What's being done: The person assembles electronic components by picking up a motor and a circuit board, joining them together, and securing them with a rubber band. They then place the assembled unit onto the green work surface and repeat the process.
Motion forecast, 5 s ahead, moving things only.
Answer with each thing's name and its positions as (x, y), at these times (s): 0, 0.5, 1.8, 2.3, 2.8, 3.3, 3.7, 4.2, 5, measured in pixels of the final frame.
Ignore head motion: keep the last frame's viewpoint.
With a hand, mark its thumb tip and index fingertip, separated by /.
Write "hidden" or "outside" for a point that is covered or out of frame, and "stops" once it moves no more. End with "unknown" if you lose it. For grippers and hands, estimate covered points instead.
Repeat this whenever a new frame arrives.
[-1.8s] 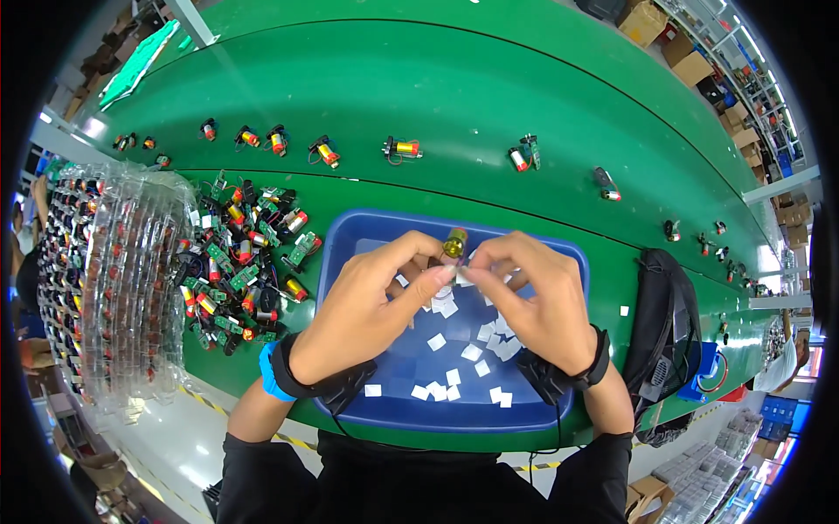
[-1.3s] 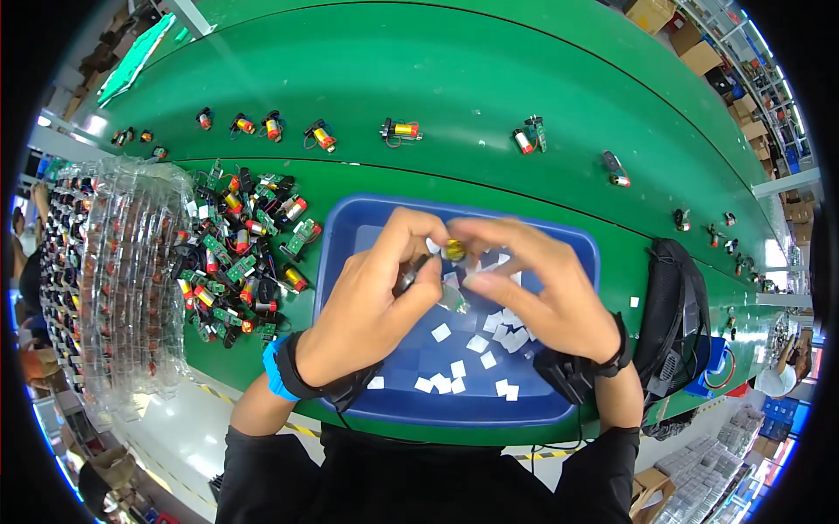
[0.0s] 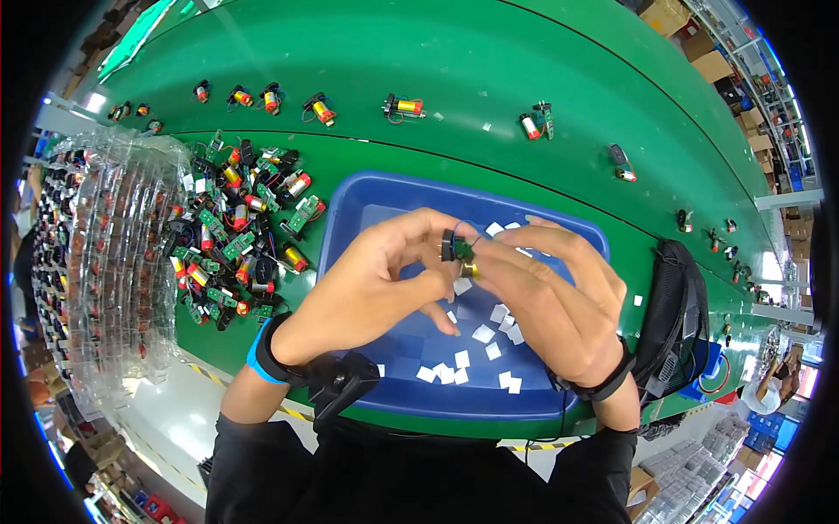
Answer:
yellow and red cylinder with circuit board: (463, 254) (479, 258) (503, 263) (535, 294) (531, 193) (447, 111) (431, 103) stops
silver and red cylinder with circuit board: (535, 123) (535, 123) (535, 123) (535, 123) (535, 123) (524, 105) (488, 211) (473, 239) (503, 283)
left hand: (454, 271)/(470, 233) (463, 279)/(471, 233) (484, 287)/(486, 239) (495, 285)/(504, 265) (518, 177)/(501, 193) (472, 93)/(446, 88) (494, 244)/(490, 226) (473, 280)/(476, 225) (482, 296)/(496, 246)
right hand: (499, 286)/(494, 264) (507, 277)/(514, 252) (515, 272)/(499, 257) (516, 312)/(547, 269) (520, 220)/(533, 154) (527, 121)/(537, 112) (526, 247)/(521, 239) (519, 277)/(521, 249) (508, 302)/(519, 281)

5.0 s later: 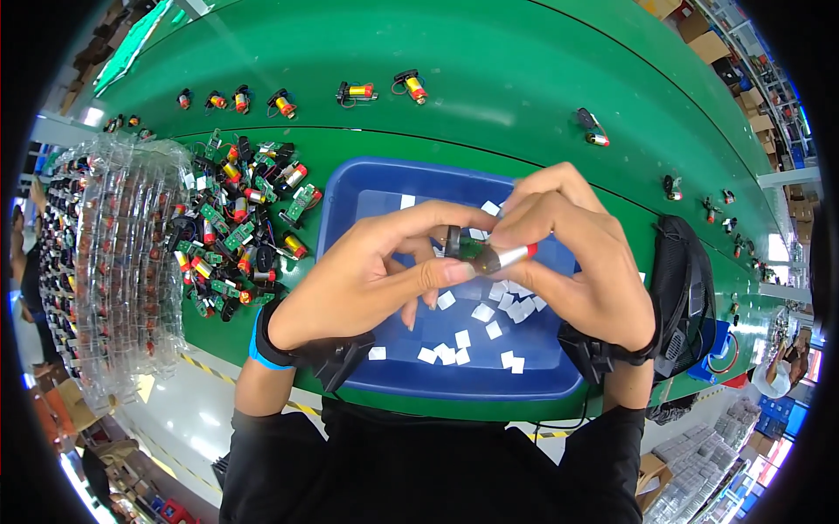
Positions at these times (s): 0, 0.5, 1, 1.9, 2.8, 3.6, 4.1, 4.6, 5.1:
silver and red cylinder with circuit board: (488, 252) (442, 239) (443, 238) (436, 205) (456, 224) (457, 216) (446, 92) (467, 117) (403, 101)
silver and red cylinder with circuit board: (593, 127) (593, 127) (593, 127) (593, 127) (593, 127) (593, 127) (593, 127) (566, 131) (495, 186)
left hand: (468, 265)/(482, 219) (436, 210)/(467, 197) (438, 257)/(471, 223) (443, 221)/(450, 178) (460, 256)/(446, 194) (461, 242)/(459, 199) (470, 94)/(459, 107) (484, 114)/(447, 97) (458, 192)/(476, 228)
right hand: (496, 272)/(503, 249) (477, 263)/(477, 251) (489, 252)/(486, 239) (479, 263)/(504, 217) (486, 235)/(470, 224) (478, 244)/(475, 232) (550, 91)/(559, 75) (560, 141)/(583, 126) (537, 203)/(533, 192)

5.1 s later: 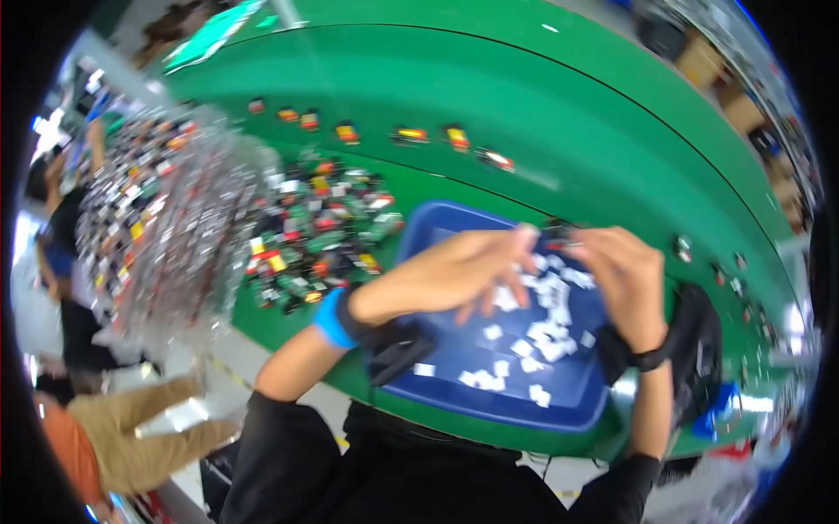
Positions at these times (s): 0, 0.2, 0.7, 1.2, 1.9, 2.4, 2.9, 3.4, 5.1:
silver and red cylinder with circuit board: (556, 237) (550, 268) (556, 283) (543, 276) (530, 296) (532, 297) (519, 287) (531, 291) (551, 287)
left hand: (531, 238)/(534, 270) (526, 281)/(530, 288) (530, 309)/(534, 280) (518, 294)/(512, 280) (507, 276)/(524, 277) (511, 285)/(526, 276) (504, 310)/(523, 283) (526, 319)/(537, 281) (519, 309)/(521, 261)
right hand: (583, 255)/(581, 246) (561, 309)/(558, 293) (554, 308)/(561, 295) (564, 279)/(568, 262) (534, 321)/(542, 301) (541, 319)/(551, 297) (545, 319)/(543, 298) (553, 321)/(551, 304) (547, 301)/(541, 285)

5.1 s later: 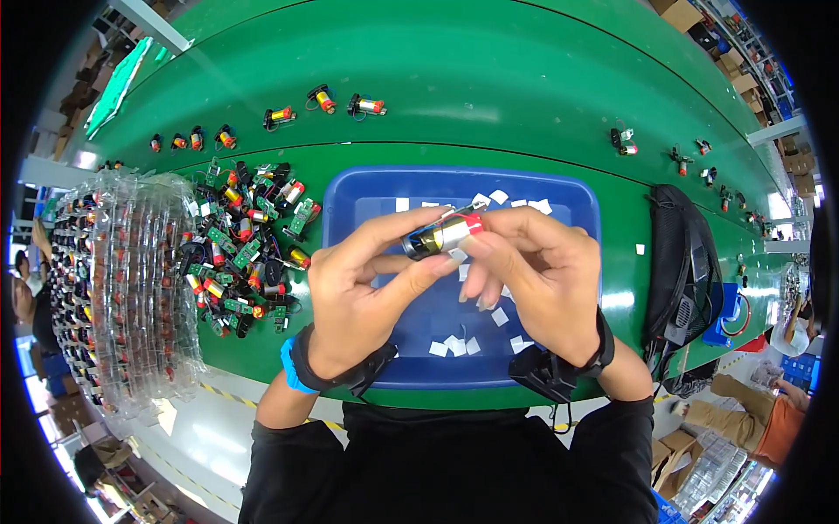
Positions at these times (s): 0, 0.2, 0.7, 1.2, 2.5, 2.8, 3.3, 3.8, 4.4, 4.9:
silver and red cylinder with circuit board: (443, 236) (448, 239) (449, 243) (469, 292) (561, 190) (422, 101) stops
silver, yellow and red cylinder with circuit board: (294, 257) (294, 257) (294, 257) (294, 257) hidden hidden hidden (283, 259) (293, 263) (440, 251)
left hand: (444, 263)/(431, 209) (442, 270)/(434, 217) (441, 275)/(442, 238) (451, 312)/(463, 281) (459, 174)/(469, 167) (412, 102)/(406, 104) (306, 144)/(309, 123) (277, 245)/(271, 229) (280, 272)/(270, 256) (412, 283)/(393, 266)
right hand: (471, 247)/(461, 230) (473, 252)/(467, 237) (467, 261)/(486, 233) (474, 319)/(466, 274) (514, 218)/(525, 171) (663, 423)/(675, 422) (740, 434)/(717, 452) (509, 259)/(557, 287) (493, 265)/(541, 288) (479, 272)/(478, 246)

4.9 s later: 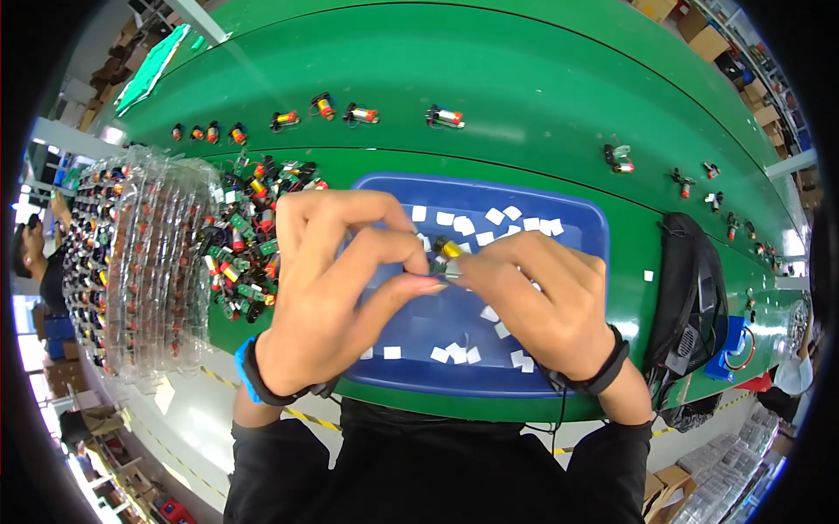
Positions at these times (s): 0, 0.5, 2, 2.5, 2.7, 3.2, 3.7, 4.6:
silver, yellow and red cylinder with circuit board: (444, 258) (487, 230) (493, 266) (493, 256) (497, 258) (507, 251) (518, 248) (526, 263)
left hand: (414, 282)/(396, 264) (459, 228)/(475, 226) (478, 249)/(484, 239) (471, 248)/(489, 228) (474, 275)/(503, 238) (499, 280)/(505, 237) (501, 278)/(498, 219) (510, 287)/(514, 243)
right hand: (476, 279)/(474, 254) (524, 260)/(517, 242) (506, 302)/(510, 275) (518, 289)/(518, 279) (529, 283)/(529, 277) (538, 270)/(549, 266) (521, 287)/(545, 271) (531, 276)/(535, 285)

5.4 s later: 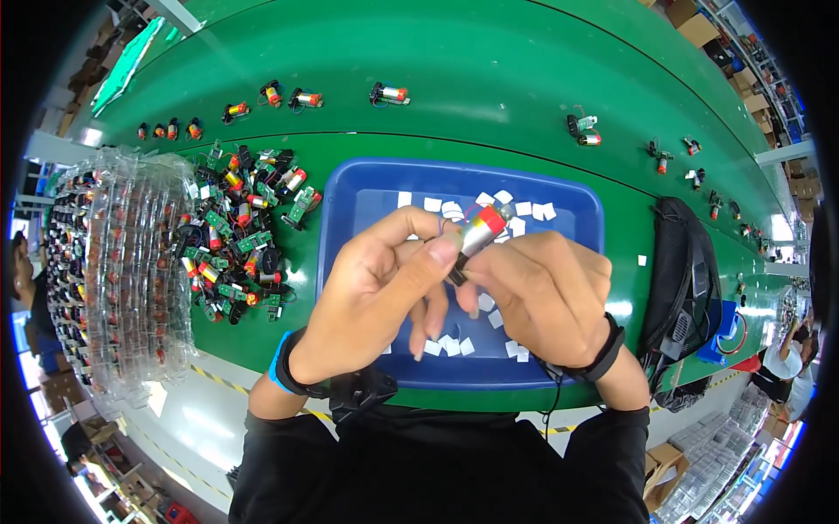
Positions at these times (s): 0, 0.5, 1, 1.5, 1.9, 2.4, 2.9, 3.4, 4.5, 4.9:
silver, yellow and red cylinder with circuit board: (475, 240) (462, 140) (472, 102) stops
silver, yellow and red cylinder with circuit board: (302, 204) (302, 204) (302, 204) (302, 204) (322, 202) (416, 219) (505, 203) (485, 232) (484, 248) (485, 246)
left hand: (441, 245)/(459, 246) (363, 191)/(347, 175) (307, 214)/(297, 199) (311, 217)/(307, 199) (309, 218)/(306, 200) (388, 239)/(382, 227) (469, 267)/(455, 254) (465, 257)/(470, 239) (471, 258)/(470, 243) (476, 260)/(470, 239)
right hand: (472, 270)/(483, 251) (485, 155)/(489, 132) (499, 116)/(506, 100) (471, 278)/(472, 254) (470, 295)/(474, 275) (473, 277)/(478, 254) (522, 238)/(528, 231) (512, 251)/(519, 237) (506, 275)/(514, 257) (510, 266)/(515, 253)

